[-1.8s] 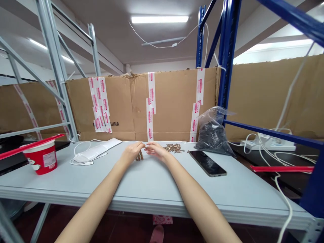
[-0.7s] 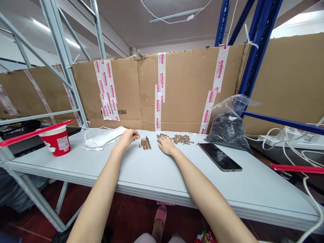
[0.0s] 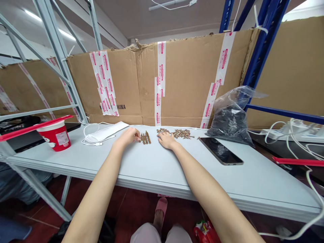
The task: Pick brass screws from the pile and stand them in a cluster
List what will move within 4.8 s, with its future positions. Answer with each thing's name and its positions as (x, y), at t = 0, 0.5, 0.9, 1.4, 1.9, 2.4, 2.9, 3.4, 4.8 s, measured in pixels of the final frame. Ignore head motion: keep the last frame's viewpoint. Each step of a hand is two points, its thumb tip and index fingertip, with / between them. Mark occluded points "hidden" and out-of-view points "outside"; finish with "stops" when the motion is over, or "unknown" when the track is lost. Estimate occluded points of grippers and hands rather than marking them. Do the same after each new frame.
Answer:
left hand: (138, 138)/(140, 141) (141, 139)/(141, 140) (141, 138)/(141, 140) (141, 138)/(141, 140) (141, 138)/(141, 140) (137, 136)/(137, 133) (134, 132)/(139, 131) (138, 135)/(139, 135) (138, 135)/(141, 135)

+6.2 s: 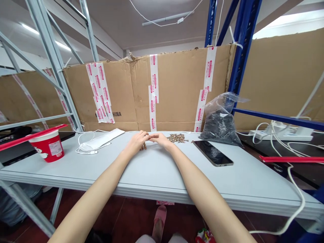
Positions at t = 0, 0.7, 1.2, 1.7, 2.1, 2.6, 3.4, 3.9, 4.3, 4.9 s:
left hand: (147, 140)/(151, 138) (147, 137)/(146, 138) (144, 138)/(144, 138) stops

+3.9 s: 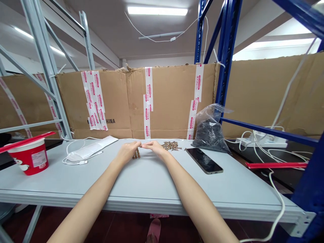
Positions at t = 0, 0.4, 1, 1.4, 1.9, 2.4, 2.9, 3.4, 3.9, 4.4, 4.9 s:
brass screw: (141, 145) (142, 144) (141, 144) (140, 143) (141, 144) (129, 147) (129, 155) stops
left hand: (137, 146)/(138, 147) (139, 147)/(140, 147) (140, 145)/(138, 147) (139, 145)/(140, 145) (138, 143)/(140, 144) (129, 148)/(130, 150) (128, 154)/(129, 156) (130, 154)/(130, 157) (128, 151)/(128, 153) unknown
right hand: (142, 146)/(140, 146) (143, 145)/(142, 146) (143, 145)/(142, 146) (143, 144)/(141, 145) (142, 144)/(139, 146) (157, 149)/(156, 148) (158, 150)/(156, 150) (158, 150)/(157, 149) (158, 148)/(158, 148) (155, 150)/(153, 149) (150, 151)/(148, 151)

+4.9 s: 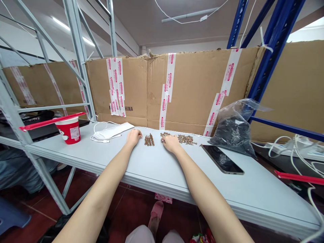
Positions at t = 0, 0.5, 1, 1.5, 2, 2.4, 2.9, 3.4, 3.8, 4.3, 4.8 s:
brass screw: hidden hidden hidden hidden hidden hidden (161, 137) (156, 132) stops
left hand: (141, 136)/(142, 136) (143, 137)/(145, 134) (142, 137)/(143, 136) (143, 136)/(143, 137) (143, 138)/(144, 138) (140, 138)/(145, 137) (143, 131)/(146, 129) (157, 136)/(156, 133) stops
right hand: (165, 141)/(162, 141) (163, 142)/(161, 140) (166, 142)/(162, 142) (167, 142)/(163, 142) (166, 143)/(162, 142) (167, 142)/(162, 142) (163, 140)/(160, 140) (157, 132)/(157, 131) stops

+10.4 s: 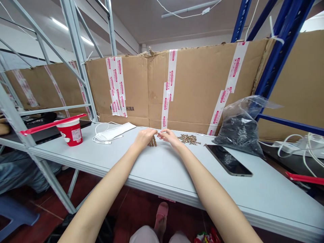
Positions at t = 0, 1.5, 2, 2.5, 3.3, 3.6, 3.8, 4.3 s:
brass screw: (157, 132) (145, 133) (141, 139) (145, 135) (141, 139) (141, 139) (141, 139) (146, 138)
left hand: (153, 133)/(155, 133) (144, 132)/(144, 133) (138, 137)/(140, 139) (144, 135)/(145, 138) (137, 131)/(137, 132) (137, 135)/(135, 136) (137, 135)/(137, 136) (147, 137)/(147, 137)
right hand: (159, 133)/(162, 132) (163, 135)/(161, 135) (162, 136)/(160, 136) (161, 137)/(159, 137) stops

